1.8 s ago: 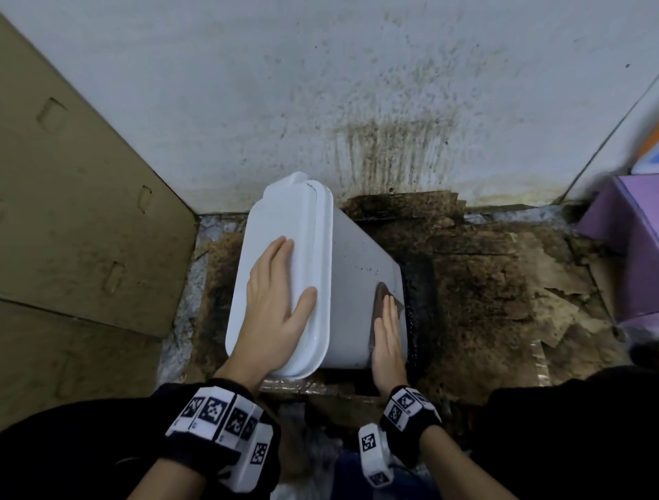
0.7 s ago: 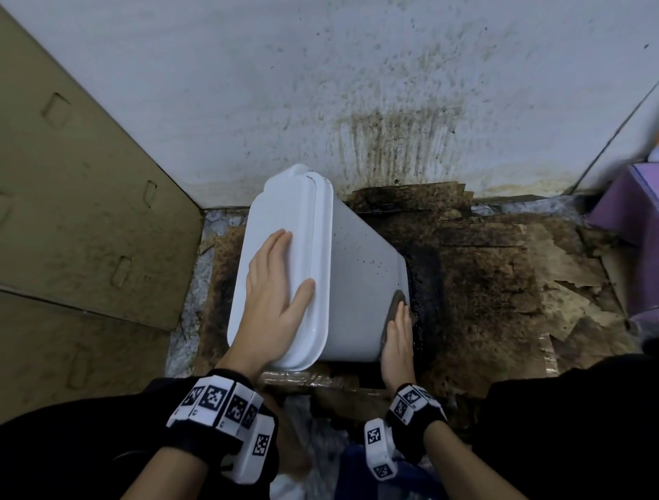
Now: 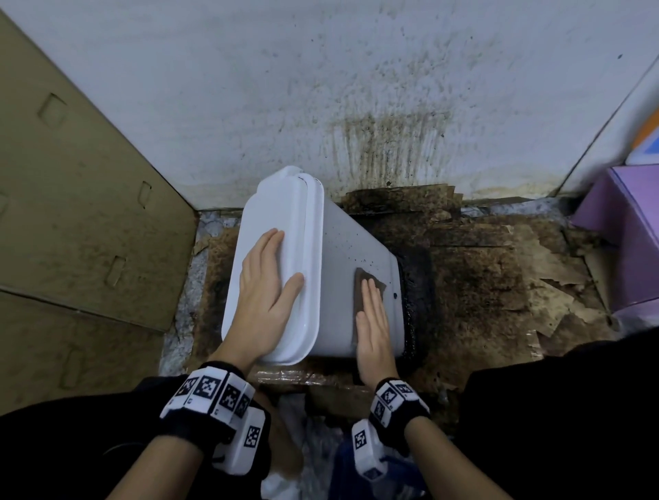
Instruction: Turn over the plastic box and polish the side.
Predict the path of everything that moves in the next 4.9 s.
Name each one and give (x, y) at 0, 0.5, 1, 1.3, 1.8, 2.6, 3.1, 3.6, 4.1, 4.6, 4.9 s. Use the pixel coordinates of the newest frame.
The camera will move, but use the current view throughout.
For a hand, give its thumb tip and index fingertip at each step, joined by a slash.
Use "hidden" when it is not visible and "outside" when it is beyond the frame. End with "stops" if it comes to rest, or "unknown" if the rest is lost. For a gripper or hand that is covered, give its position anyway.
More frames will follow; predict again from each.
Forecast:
folded dark brown cloth: (367, 287) (373, 293) (331, 250) (332, 228) (379, 260) (333, 226) (380, 257) (346, 236) (378, 259) (357, 269) (335, 274)
right hand: (365, 312)/(367, 283) (367, 309)/(377, 286) (320, 274)/(323, 240) (325, 250)/(330, 219) (374, 270)/(382, 251) (328, 245)/(332, 214) (378, 268)/(381, 249) (338, 256)/(343, 228) (370, 272)/(377, 250) (353, 286)/(350, 261) (336, 297)/(334, 266)

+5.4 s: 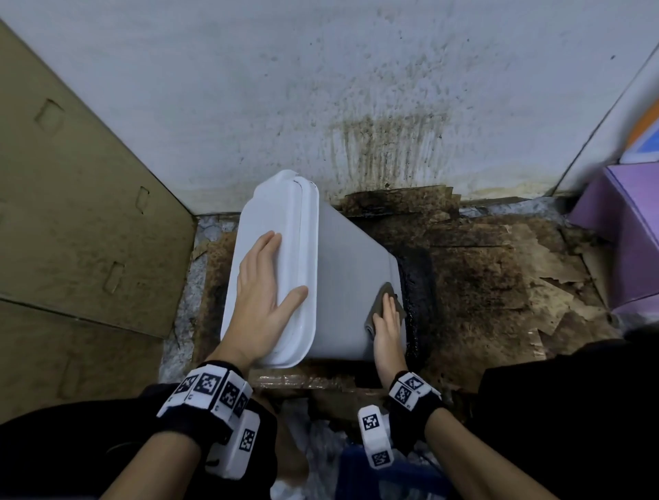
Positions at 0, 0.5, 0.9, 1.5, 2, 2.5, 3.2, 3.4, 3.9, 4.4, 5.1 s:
folded dark brown cloth: (382, 303) (334, 292) (330, 290) (384, 310) (348, 298) (379, 305) (349, 296) (334, 292) (377, 303) (361, 292) (365, 268)
left hand: (303, 283)/(277, 237) (299, 283)/(274, 237) (299, 283)/(274, 237) (288, 285)/(265, 239) (305, 284)/(279, 236) (305, 286)/(279, 236) (303, 284)/(277, 236) (304, 284)/(277, 237) (311, 283)/(283, 235) (317, 283)/(289, 234) (338, 280)/(311, 231)
right hand: (376, 315)/(384, 293) (332, 318)/(328, 283) (325, 307)/(334, 283) (381, 320)/(392, 302) (344, 310)/(353, 282) (379, 320)/(385, 297) (346, 310)/(354, 282) (333, 313)/(337, 281) (377, 316)/(383, 292) (355, 304)/(365, 279) (377, 263)/(367, 240)

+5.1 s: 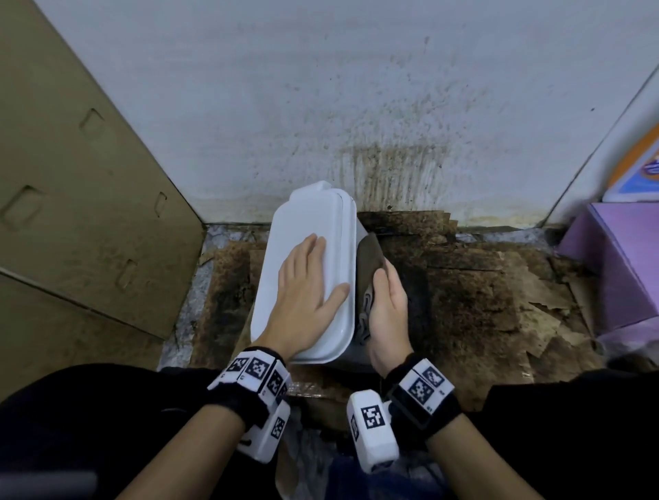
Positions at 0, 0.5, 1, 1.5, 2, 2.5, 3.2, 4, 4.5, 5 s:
grey plastic box with white lid: (319, 276) (331, 277) (368, 283) (382, 287) (387, 290) (378, 284) (377, 283) (382, 291) (380, 289) (390, 287)
folded dark brown cloth: (368, 274) (380, 262) (416, 261) (438, 270) (442, 289) (439, 248) (452, 217) (480, 263) (481, 230) (507, 264)
left hand: (344, 282)/(321, 239) (362, 275)/(354, 242) (350, 270)/(337, 239) (368, 276)/(337, 258) (365, 267)/(322, 222) (346, 266)/(297, 254) (340, 286)/(294, 286) (318, 265)/(288, 261) (313, 273)/(286, 279) (320, 245)/(311, 244)
right hand: (379, 271)/(371, 250) (385, 273)/(386, 246) (416, 272)/(422, 245) (407, 279)/(445, 248) (405, 292)/(459, 270) (403, 253)/(455, 232) (425, 220)/(456, 195) (460, 255)/(503, 252) (470, 223)/(471, 208) (506, 264)/(511, 247)

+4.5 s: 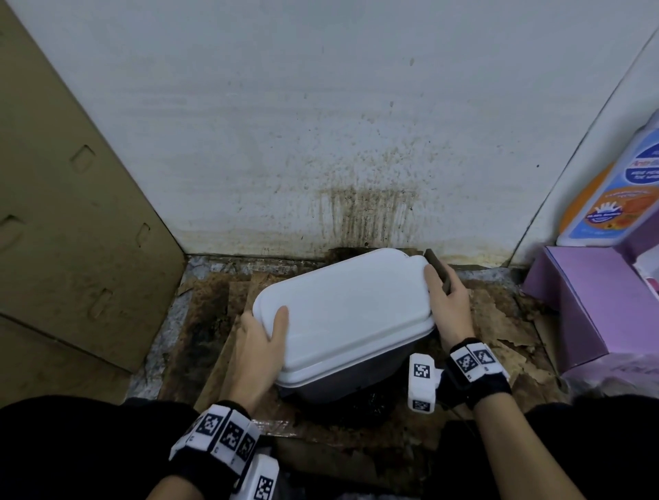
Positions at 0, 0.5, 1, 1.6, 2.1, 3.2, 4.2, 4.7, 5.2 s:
grey plastic box with white lid: (346, 324) (355, 321) (352, 319) (297, 311) (286, 309) (278, 307) (278, 302) stops
folded dark brown cloth: (438, 270) (460, 302) (455, 291) (380, 278) (363, 285) (313, 279) (322, 274) (366, 314) (312, 278)
left hand: (282, 306)/(258, 312) (291, 280)/(284, 278) (286, 275)/(262, 260) (352, 270)/(354, 243) (333, 272)/(328, 239) (287, 271)/(288, 238) (288, 270)/(288, 239) (273, 268)/(275, 238) (278, 268)/(278, 238)
right hand: (428, 263)/(429, 250) (459, 302)/(465, 286) (460, 302)/(457, 283) (390, 279)/(383, 257) (380, 280)/(377, 257) (311, 300)/(317, 265) (315, 295)/(319, 264) (367, 322)/(372, 303) (314, 297)/(318, 269)

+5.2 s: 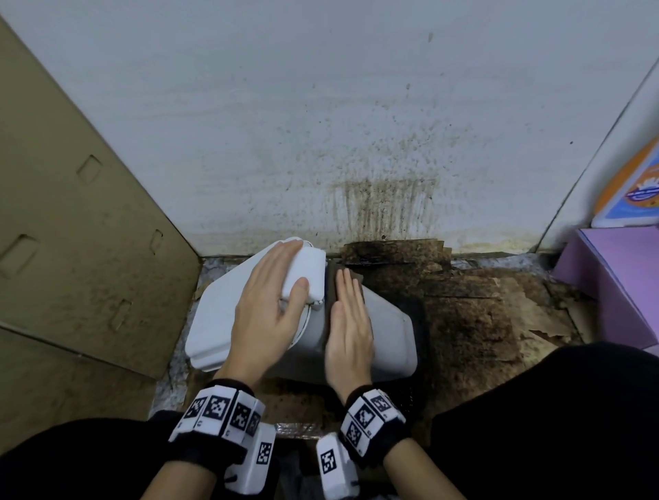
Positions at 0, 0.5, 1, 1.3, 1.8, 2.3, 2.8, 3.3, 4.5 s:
folded dark brown cloth: (336, 283) (398, 316) (334, 284) (342, 291) (387, 315) (326, 290) (386, 314) (326, 288) (339, 285)
left hand: (300, 277)/(298, 243) (298, 278)/(297, 243) (294, 276)/(294, 243) (295, 278)/(295, 244) (282, 273)/(283, 242) (287, 273)/(288, 240) (287, 276)/(289, 243) (289, 276)/(290, 243) (299, 274)/(297, 240)
right hand: (340, 305)/(341, 273) (398, 324)/(404, 306) (337, 301)/(338, 268) (347, 304)/(348, 273) (392, 322)/(394, 299) (329, 309)/(331, 274) (392, 326)/(392, 301) (320, 304)/(320, 270) (332, 304)/(335, 271)

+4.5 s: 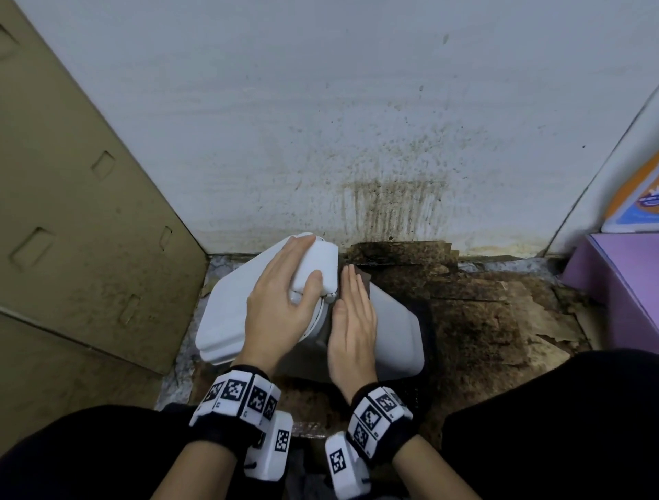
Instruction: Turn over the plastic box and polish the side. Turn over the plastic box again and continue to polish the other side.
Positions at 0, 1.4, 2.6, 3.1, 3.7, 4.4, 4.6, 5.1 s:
grey plastic box with white lid: (307, 311) (311, 312) (312, 313) (313, 311) (316, 314) (310, 318) (315, 319) (341, 319)
folded dark brown cloth: (350, 283) (356, 294) (358, 308) (387, 316) (347, 294) (379, 273) (380, 264) (426, 253)
left hand: (312, 272)/(311, 237) (309, 276)/(309, 242) (301, 275)/(301, 241) (302, 273)/(303, 239) (310, 275)/(310, 242) (335, 276)/(338, 242) (344, 273)/(344, 236) (341, 273)/(337, 247)
right hand: (343, 303)/(347, 269) (360, 314)/(361, 283) (363, 328)/(368, 296) (387, 330)/(394, 304) (347, 313)/(351, 281) (399, 261)/(375, 256) (399, 253)/(379, 236) (437, 268)/(429, 242)

